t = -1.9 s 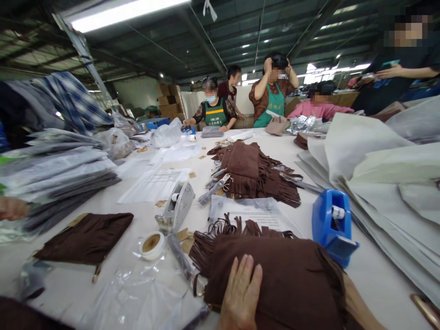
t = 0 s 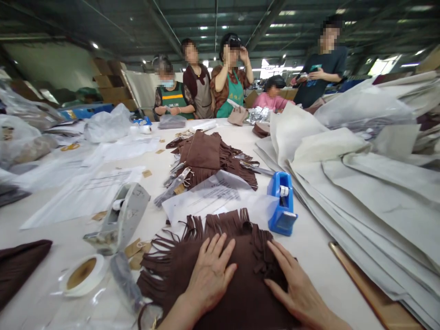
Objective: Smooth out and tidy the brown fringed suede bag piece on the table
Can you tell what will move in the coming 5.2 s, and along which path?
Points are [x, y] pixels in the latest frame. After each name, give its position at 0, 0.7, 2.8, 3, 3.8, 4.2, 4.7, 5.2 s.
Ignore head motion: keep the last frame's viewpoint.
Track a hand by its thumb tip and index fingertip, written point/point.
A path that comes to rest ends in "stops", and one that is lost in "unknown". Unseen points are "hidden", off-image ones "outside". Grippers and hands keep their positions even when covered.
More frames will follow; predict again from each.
brown fringed suede bag: [230, 275] [237, 276] [235, 270] [235, 261] [240, 267] [227, 268] [224, 268] [227, 278]
left hand: [231, 265]/[235, 242] [230, 262]/[234, 242] [228, 260]/[232, 242] [226, 259]/[230, 242] [226, 258]/[231, 241] [227, 259]/[233, 241] [225, 258]/[230, 241] [229, 264]/[233, 247]
right hand: [273, 277]/[269, 247] [295, 275]/[294, 256] unknown

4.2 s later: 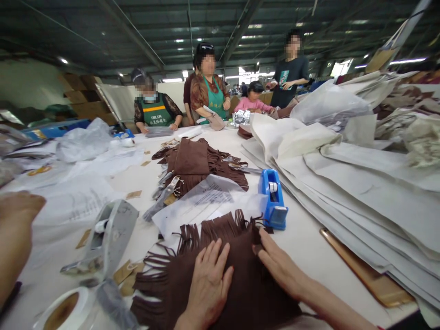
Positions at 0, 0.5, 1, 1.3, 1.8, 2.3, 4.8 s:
brown fringed suede bag: [227, 275] [224, 275] [229, 285] [225, 287] [217, 284] [217, 285] [217, 273]
left hand: [226, 265]/[230, 245] [224, 264]/[227, 246] [228, 270]/[230, 251] [228, 272]/[230, 251] [242, 277]/[250, 269] [264, 278]/[266, 279] [282, 294]/[273, 267]
right hand: [258, 250]/[251, 230] [242, 292]/[228, 263] [298, 298]/[289, 273] [289, 294]/[280, 281] [261, 327]/[249, 320] outside [254, 226]/[253, 232]

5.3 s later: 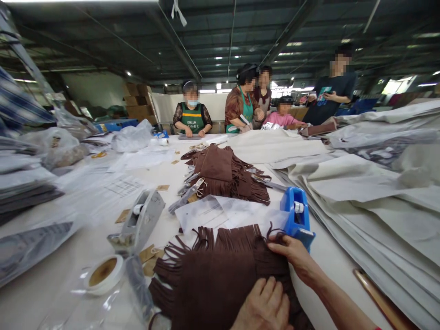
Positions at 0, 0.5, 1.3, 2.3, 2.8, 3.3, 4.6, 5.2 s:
brown fringed suede bag: [227, 280] [226, 279] [228, 292] [226, 287] [226, 286] [228, 291] [221, 291] [233, 298]
left hand: [297, 328]/[287, 296] [299, 325]/[286, 297] outside/[282, 329] [246, 311]/[245, 289] [248, 311]/[246, 290] [232, 303]/[236, 284] [225, 308]/[230, 305] [208, 264]/[221, 245]
right hand: [269, 244]/[269, 240] [262, 242]/[258, 232] [290, 291]/[278, 279] [236, 239]/[242, 246] [232, 240]/[231, 239] [250, 289]/[240, 281] [244, 292]/[237, 283] [244, 258]/[235, 253]

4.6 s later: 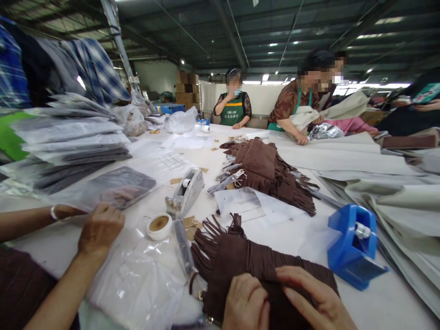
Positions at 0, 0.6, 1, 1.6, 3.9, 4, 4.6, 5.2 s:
brown fringed suede bag: [258, 280] [263, 291] [264, 292] [264, 292] [258, 269] [256, 277] [255, 262] [254, 271]
left hand: [261, 297]/[266, 296] [242, 251]/[257, 237] [263, 276]/[274, 245] [262, 235]/[263, 239] [246, 235]/[244, 225] [248, 234]/[245, 223] [247, 248]/[239, 237] [127, 214]/[146, 211]
right hand: [286, 291]/[275, 280] [281, 259]/[270, 250] [272, 256]/[271, 252] [268, 253]/[260, 247] [266, 279]/[250, 267] [266, 279]/[250, 267] [259, 256]/[243, 234] [242, 283]/[235, 284]

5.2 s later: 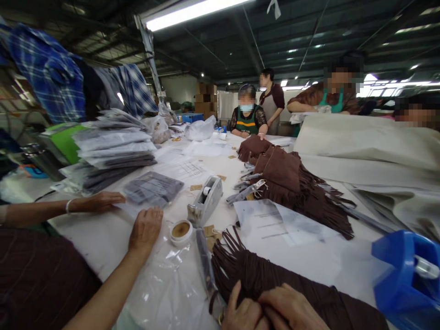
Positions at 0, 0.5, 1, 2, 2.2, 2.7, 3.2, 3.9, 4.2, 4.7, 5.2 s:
brown fringed suede bag: [282, 298] [269, 297] [265, 303] [258, 308] [264, 315] [283, 321] [290, 319] outside outside outside [279, 298]
left hand: [155, 217]/[171, 216] [162, 201]/[167, 212] outside/[228, 314] outside/[215, 329] [201, 326]/[209, 319] [262, 292]/[256, 263] [222, 288]/[234, 271] [223, 312]/[233, 296] [225, 310]/[238, 296] outside outside/[236, 306]
right hand: [267, 309]/[259, 308] [241, 247]/[245, 250] [237, 254]/[242, 258] [221, 291]/[221, 286] [241, 297]/[236, 299] [271, 308]/[267, 315] [257, 266]/[250, 262] [259, 279]/[251, 272] [260, 280]/[251, 273] [254, 295]/[250, 284] [252, 297]/[249, 282]

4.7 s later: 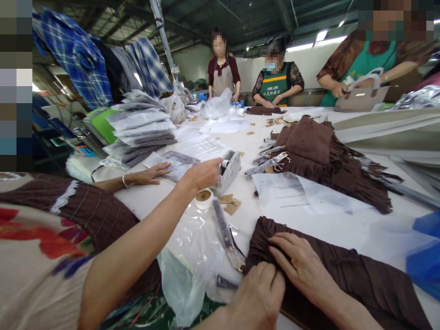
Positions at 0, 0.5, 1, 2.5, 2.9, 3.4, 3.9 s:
brown fringed suede bag: [316, 280] [295, 253] [312, 281] [324, 286] [318, 286] [319, 286] [323, 286]
left hand: [271, 293]/[281, 276] [245, 275]/[253, 256] [245, 259]/[252, 247] [268, 240]/[276, 231] [276, 233]/[277, 236] [307, 269]/[311, 251] [319, 266]/[325, 256]
right hand: [271, 248]/[267, 241] [268, 251]/[266, 240] [272, 252]/[266, 242] [300, 262]/[286, 254] [315, 282]/[300, 267] [348, 264]/[336, 255] [367, 269]/[348, 255]

